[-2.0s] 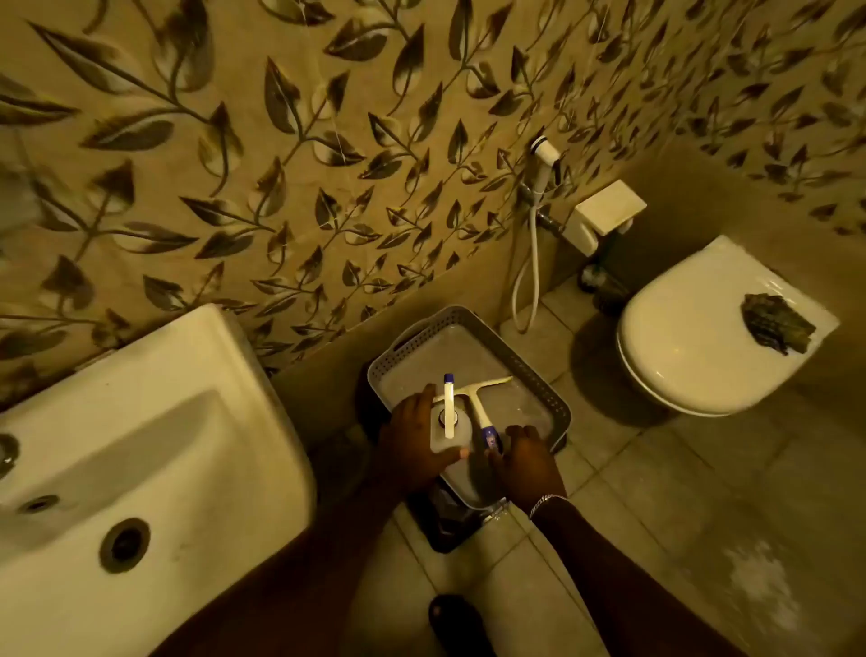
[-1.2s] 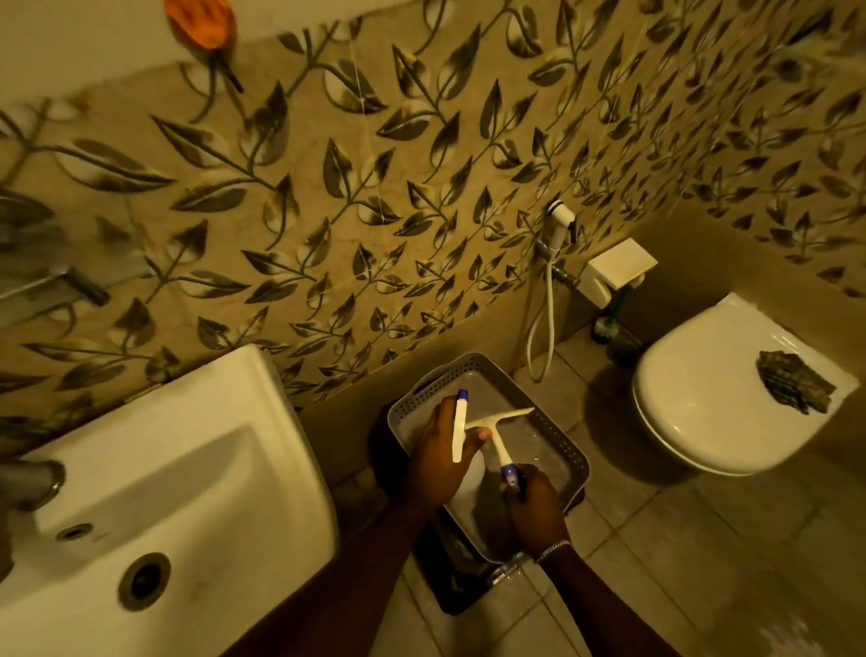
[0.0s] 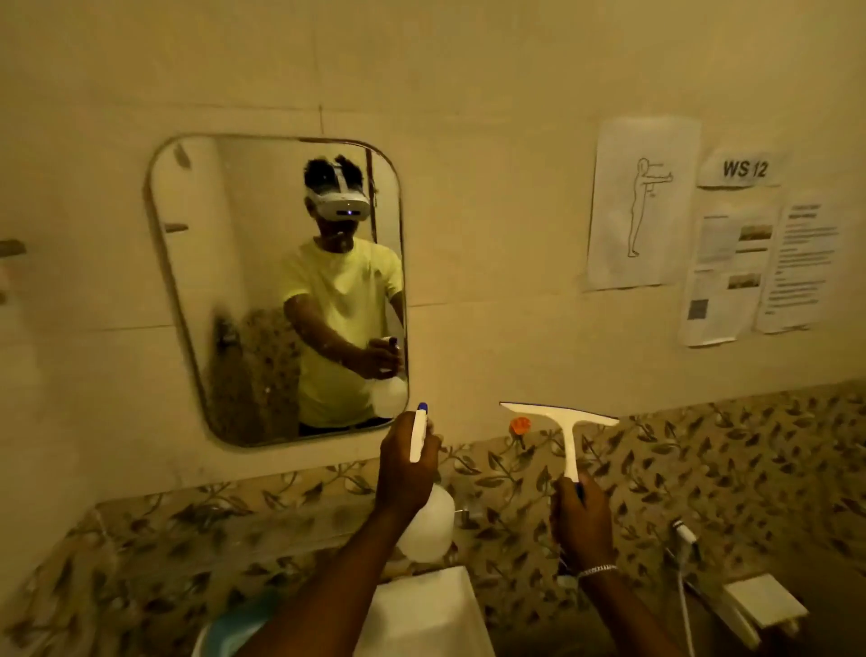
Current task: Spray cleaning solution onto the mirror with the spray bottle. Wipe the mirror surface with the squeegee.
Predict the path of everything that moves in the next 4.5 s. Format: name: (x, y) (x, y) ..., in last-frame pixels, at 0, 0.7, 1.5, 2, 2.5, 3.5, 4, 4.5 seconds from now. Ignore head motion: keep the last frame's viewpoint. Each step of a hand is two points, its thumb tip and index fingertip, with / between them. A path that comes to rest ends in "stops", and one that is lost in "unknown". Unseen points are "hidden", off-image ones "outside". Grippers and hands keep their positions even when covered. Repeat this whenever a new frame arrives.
white spray bottle with blue nozzle: (426, 504) (215, 376) (226, 465) (241, 551) (288, 452) (353, 467) (350, 548) (255, 539)
white squeegee with blue grip: (570, 454) (411, 327) (385, 315) (384, 332) (429, 326) (480, 344) (476, 349) (294, 221)
left hand: (433, 436)/(430, 430) (204, 259)/(214, 278) (231, 357)/(237, 375) (249, 449)/(251, 465) (294, 352)/(299, 363) (359, 368)/(358, 388) (361, 446)/(362, 465) (263, 437)/(264, 451)
right hand: (558, 481)/(554, 497) (403, 355)/(401, 375) (379, 343)/(374, 362) (380, 358)/(370, 373) (421, 353)/(408, 369) (472, 370)/(454, 380) (468, 377)/(454, 387) (297, 229)/(290, 237)

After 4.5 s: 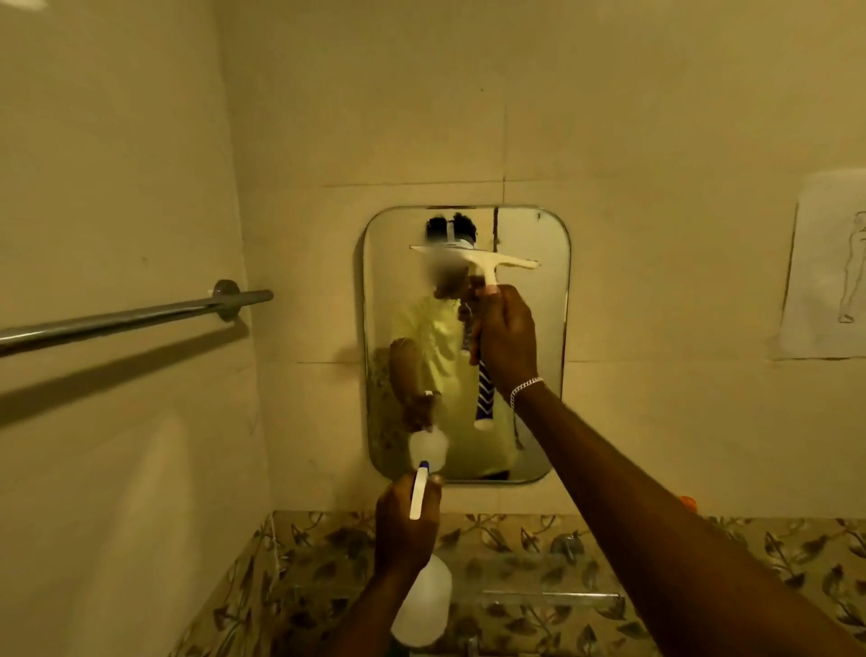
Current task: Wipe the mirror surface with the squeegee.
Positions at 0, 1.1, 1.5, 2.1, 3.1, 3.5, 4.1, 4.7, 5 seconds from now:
white spray bottle with blue nozzle: (424, 580) (355, 535) (346, 540) (343, 554) (359, 537) (364, 540) (356, 561) (397, 554) (400, 553)
white squeegee with blue grip: (490, 280) (416, 343) (416, 439) (435, 467) (440, 303) (451, 405) (474, 503) (540, 233) (529, 218)
left hand: (432, 477)/(432, 491) (365, 437)/(367, 448) (356, 442)/(357, 449) (355, 457)/(353, 464) (371, 447)/(371, 456) (377, 448)/(376, 459) (370, 466)/(367, 474) (408, 461)/(408, 472) (411, 462)/(413, 468)
right hand: (495, 288)/(481, 294) (413, 349)/(408, 353) (412, 453)/(408, 451) (432, 480)/(423, 485) (440, 307)/(445, 306) (449, 413)/(447, 413) (472, 509)/(468, 515) (541, 226)/(532, 218) (529, 209)/(524, 200)

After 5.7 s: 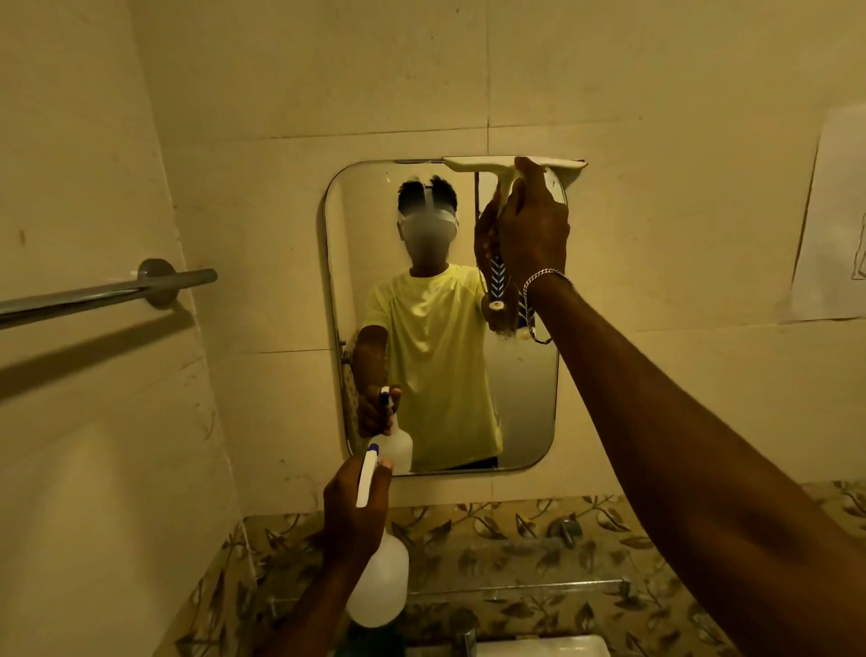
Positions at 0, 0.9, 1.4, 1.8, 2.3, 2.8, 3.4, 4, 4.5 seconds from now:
white spray bottle with blue nozzle: (379, 561) (408, 583) (406, 597) (407, 606) (387, 596) (375, 592) (369, 595) (360, 615) (351, 601)
white squeegee with blue grip: (513, 183) (523, 403) (532, 498) (541, 475) (495, 292) (431, 173) (441, 377) (462, 519) (390, 200)
left hand: (386, 463)/(387, 468) (419, 479)/(417, 493) (413, 487)/(414, 505) (414, 492)/(414, 508) (397, 482)/(396, 497) (384, 479)/(386, 491) (375, 483)/(379, 494) (370, 499)/(373, 509) (360, 483)/(362, 495)
right hand: (522, 184)/(527, 159) (521, 425)/(527, 391) (524, 513)/(532, 483) (534, 493)/(529, 474) (493, 313)/(504, 272) (437, 200)/(448, 152) (435, 435)/(446, 380) (454, 558)/(471, 511) (386, 250)/(399, 210)

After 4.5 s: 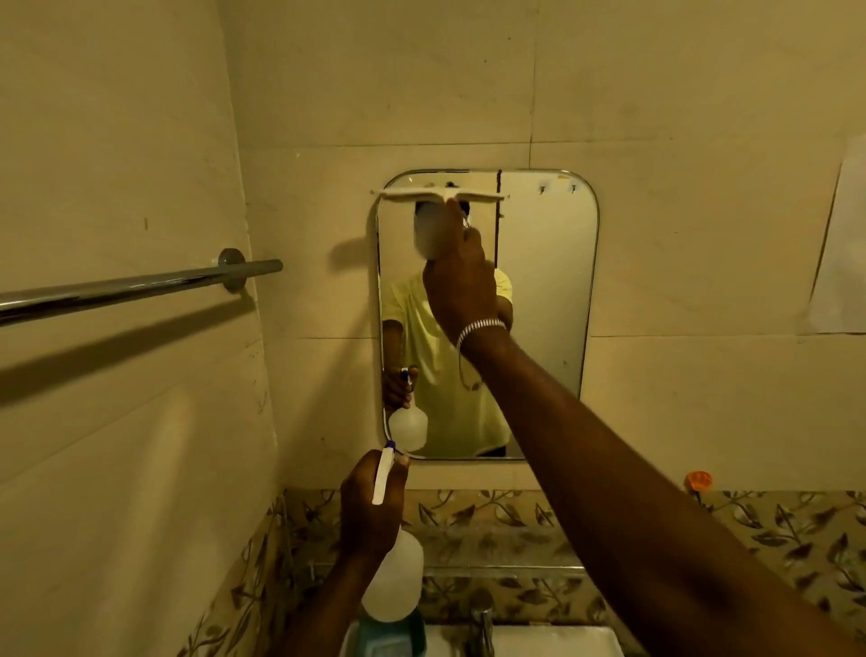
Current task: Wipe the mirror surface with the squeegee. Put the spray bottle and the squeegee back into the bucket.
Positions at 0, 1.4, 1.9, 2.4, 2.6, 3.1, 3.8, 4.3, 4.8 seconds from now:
white spray bottle with blue nozzle: (394, 557) (395, 577) (483, 481) (590, 531) (667, 567) outside outside outside outside
white squeegee with blue grip: (445, 205) (486, 474) (588, 428) (711, 465) (794, 507) outside outside outside outside
left hand: (402, 456)/(404, 466) (405, 472)/(407, 483) (491, 387)/(489, 390) (607, 431)/(602, 436) (681, 465)/(672, 476) outside/(865, 611) outside outside outside
right hand: (438, 248)/(452, 214) (476, 522)/(494, 476) (581, 469)/(596, 428) (697, 502)/(723, 467) (779, 544)/(806, 514) outside outside outside outside

